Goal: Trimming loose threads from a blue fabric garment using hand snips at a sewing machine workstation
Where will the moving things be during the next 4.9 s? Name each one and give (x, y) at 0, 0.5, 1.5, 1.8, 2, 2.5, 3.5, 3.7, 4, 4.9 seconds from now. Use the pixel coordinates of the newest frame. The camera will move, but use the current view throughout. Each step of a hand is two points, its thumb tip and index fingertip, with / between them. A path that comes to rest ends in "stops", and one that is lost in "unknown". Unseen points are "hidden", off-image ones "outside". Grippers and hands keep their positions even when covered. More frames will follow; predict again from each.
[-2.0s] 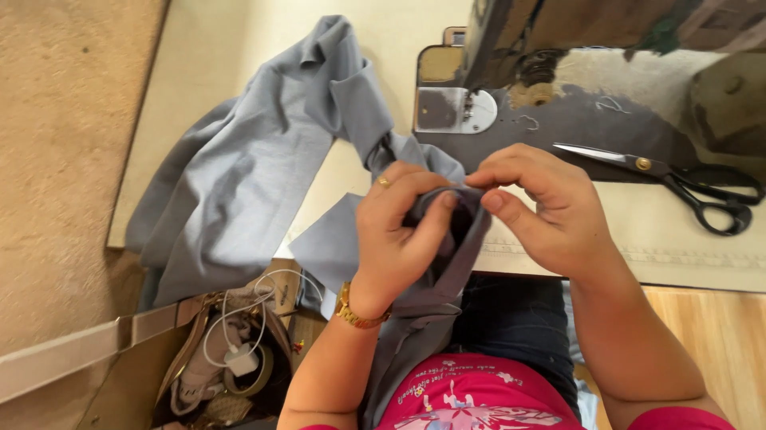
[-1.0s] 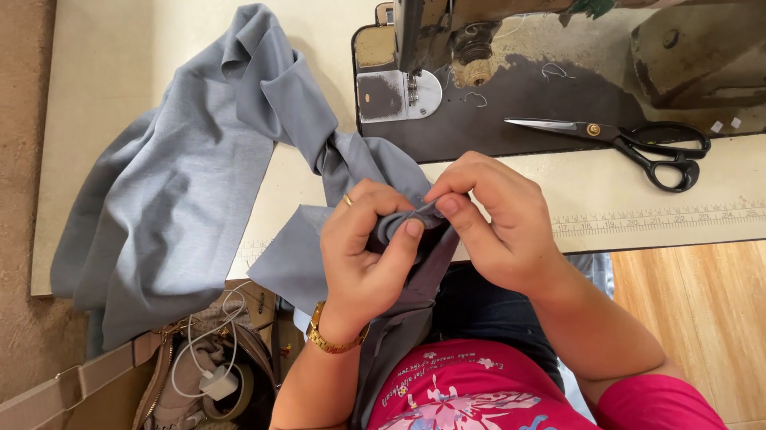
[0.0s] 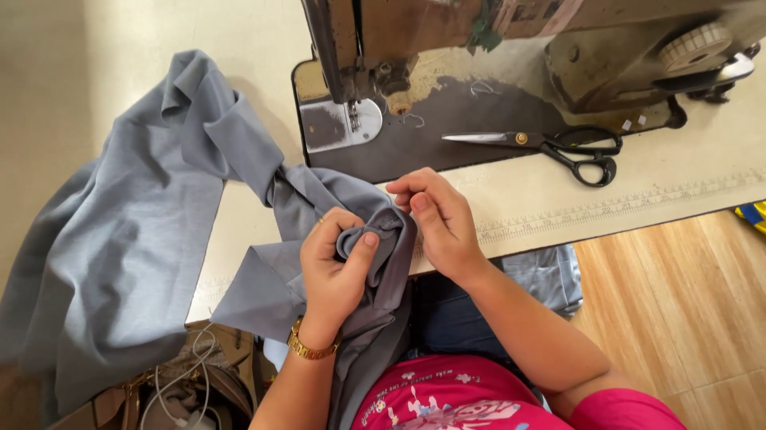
blue-gray fabric garment: (251, 171) (238, 160) (205, 162) (207, 164) (200, 153) (207, 138) (192, 145) (110, 151) (152, 165) (221, 167)
left hand: (373, 227)/(363, 243) (371, 225)/(363, 244) (318, 214)/(310, 194) (346, 236)/(317, 227) (309, 216)/(311, 216) (307, 221)/(316, 190) (274, 230)/(256, 167) (96, 246)/outside (231, 163)/(209, 109) (361, 221)/(357, 185)
right hand: (416, 190)/(387, 188) (415, 195)/(385, 192) (351, 218)/(360, 211) (333, 215)/(353, 205) (342, 170)/(348, 189) (340, 179)/(335, 156) (326, 198)/(315, 153) (341, 194)/(326, 140) (309, 231)/(311, 164) (385, 201)/(367, 167)

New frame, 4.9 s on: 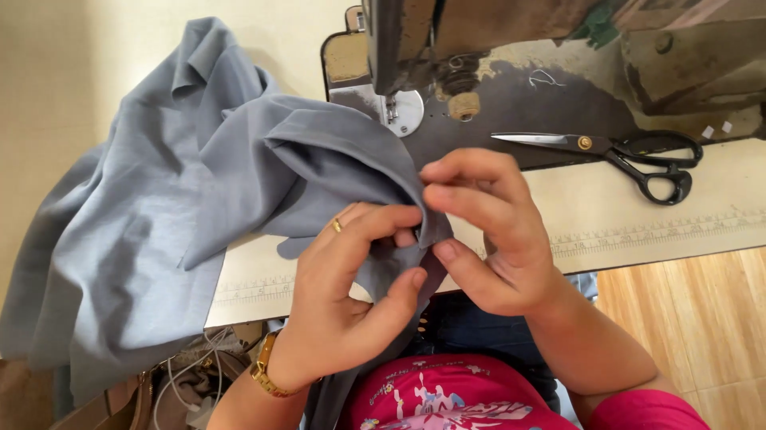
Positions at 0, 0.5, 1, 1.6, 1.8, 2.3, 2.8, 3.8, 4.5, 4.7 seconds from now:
blue-gray fabric garment: (251, 191) (261, 191) (275, 200) (285, 201) (283, 199) (286, 193) (288, 199) (297, 196) stops
black-handled scissors: (592, 145) (592, 145) (592, 145) (592, 145) (592, 145) (592, 145) (598, 146) (641, 247) (660, 239) (655, 237)
left hand: (417, 263)/(415, 221) (416, 236)/(414, 230) (430, 240)/(423, 246) (440, 245)/(431, 254) (432, 236)/(423, 245) (441, 253)/(426, 255) (428, 241)/(424, 242) (451, 248)/(443, 250) (453, 241)/(443, 241) (452, 242)/(444, 243)
right hand: (443, 236)/(427, 196) (450, 230)/(453, 217) (466, 228)/(461, 218) (470, 218)/(458, 229) (463, 217)/(450, 226) (460, 222)/(449, 237) (549, 143)/(547, 130) (530, 234)/(483, 209) (504, 221)/(480, 201) (507, 219)/(480, 198)

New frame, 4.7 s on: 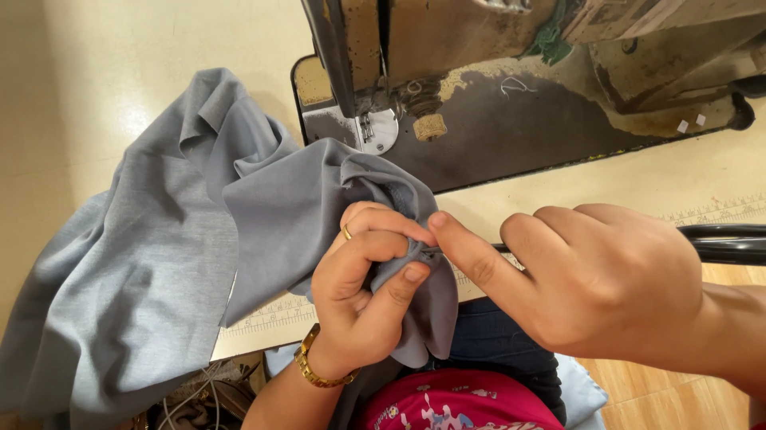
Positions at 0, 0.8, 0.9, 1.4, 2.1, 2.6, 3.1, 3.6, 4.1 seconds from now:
black-handled scissors: (616, 247) (600, 224) (564, 225) (528, 239) (549, 242) (560, 242) (590, 232) (631, 253) (649, 258)
left hand: (417, 265)/(411, 266) (405, 259)/(411, 263) (412, 263)/(419, 260) (431, 272)/(433, 273) (454, 275)/(443, 270) (439, 273)/(437, 269) (430, 234)/(430, 242) (440, 244)/(433, 242) (445, 256)/(439, 252)
right hand: (470, 238)/(442, 218) (479, 240)/(452, 210) (467, 257)/(437, 213) (457, 260)/(459, 253) (461, 261)/(450, 245) (479, 258)/(462, 254) (519, 240)/(475, 199) (512, 233)/(455, 220) (522, 238)/(463, 225)

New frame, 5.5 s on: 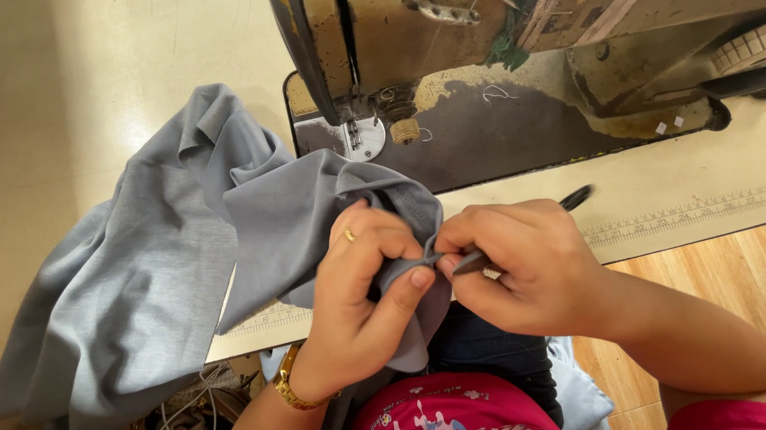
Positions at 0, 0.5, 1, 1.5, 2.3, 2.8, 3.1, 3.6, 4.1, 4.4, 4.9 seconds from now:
black-handled scissors: (522, 232) (549, 231) (582, 250) (587, 244) (525, 229) (562, 239) (577, 243) (587, 245) (521, 226) (505, 231) (514, 227)
left hand: (419, 269)/(416, 268) (398, 246)/(400, 247) (407, 254)/(399, 254) (418, 259)/(406, 260) (414, 265)/(414, 264) (401, 259)/(399, 258) (405, 266)/(407, 258) (408, 264)/(404, 258) (405, 257)/(415, 265) (398, 261)/(403, 256) (409, 260)/(405, 247)
right hand: (447, 257)/(453, 260) (468, 245)/(425, 208) (478, 243)/(419, 230) (469, 240)/(428, 220) (446, 242)/(442, 244) (468, 249)/(419, 233) (466, 247)/(420, 236) (450, 238)/(422, 225) (449, 239)/(440, 241) (432, 241)/(431, 241) (434, 250)/(418, 237)

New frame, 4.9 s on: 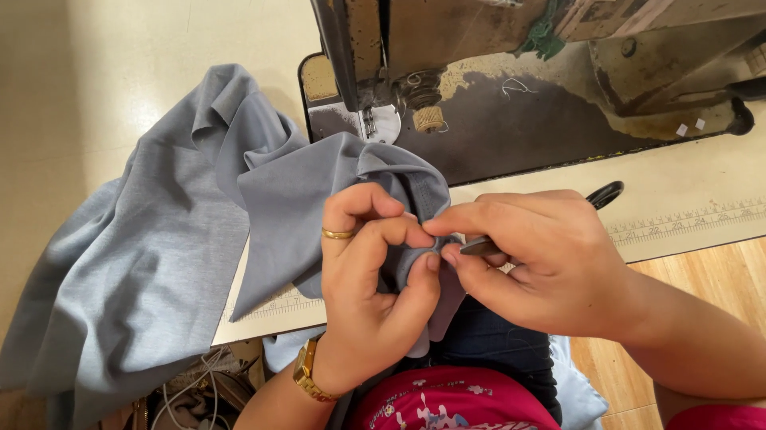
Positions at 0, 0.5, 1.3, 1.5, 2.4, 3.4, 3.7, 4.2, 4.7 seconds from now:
black-handled scissors: (539, 223) (524, 232) (529, 300) (527, 294) (533, 294) (554, 289) (545, 287) (536, 288) (525, 288)
left hand: (428, 252)/(425, 239) (411, 256)/(408, 253) (401, 262)/(402, 255) (404, 261)/(403, 257) (403, 276)/(411, 273) (408, 281)/(422, 276) (405, 287)/(421, 278) (412, 283)/(416, 281) (411, 286)/(412, 282)
right hand: (454, 243)/(439, 230) (440, 256)/(435, 237) (456, 295)/(432, 256) (456, 294)/(434, 252) (468, 293)/(439, 260) (474, 295)/(443, 260) (470, 295)/(439, 263) (464, 302)/(440, 267) (453, 302)/(439, 267)

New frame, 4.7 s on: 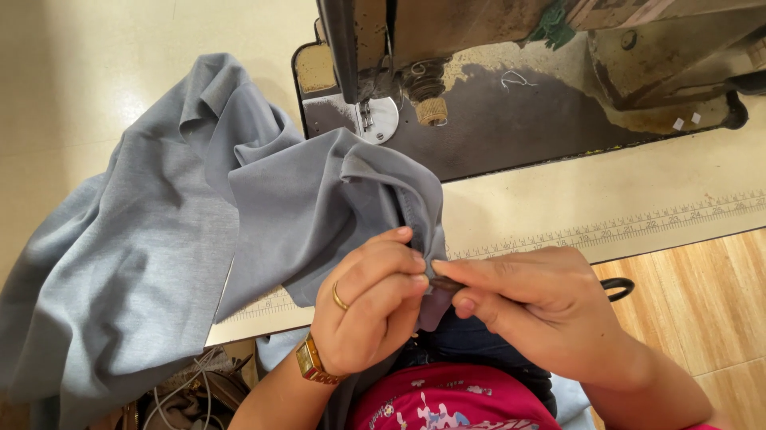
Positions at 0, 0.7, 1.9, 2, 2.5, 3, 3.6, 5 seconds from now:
blue-gray fabric garment: (256, 222) (257, 231) (246, 244) (244, 247) (250, 244) (251, 245) (247, 244) (253, 226)
black-handled scissors: (531, 285) (562, 235) (546, 240) (545, 239) (565, 261) (570, 252) (533, 243) (572, 239)
left hand: (415, 285)/(416, 281) (422, 278)/(424, 268) (420, 283)/(421, 282) (417, 285)/(421, 284) (423, 282)/(427, 282) (430, 287)/(425, 288) (409, 254)/(430, 246) (429, 262)/(428, 251)
right hand: (457, 300)/(443, 264) (453, 277)/(460, 275) (456, 266)/(445, 273) (454, 266)/(445, 276) (480, 318)/(480, 325) (476, 267)/(469, 283) (509, 279)/(505, 294) (484, 253)/(462, 244)

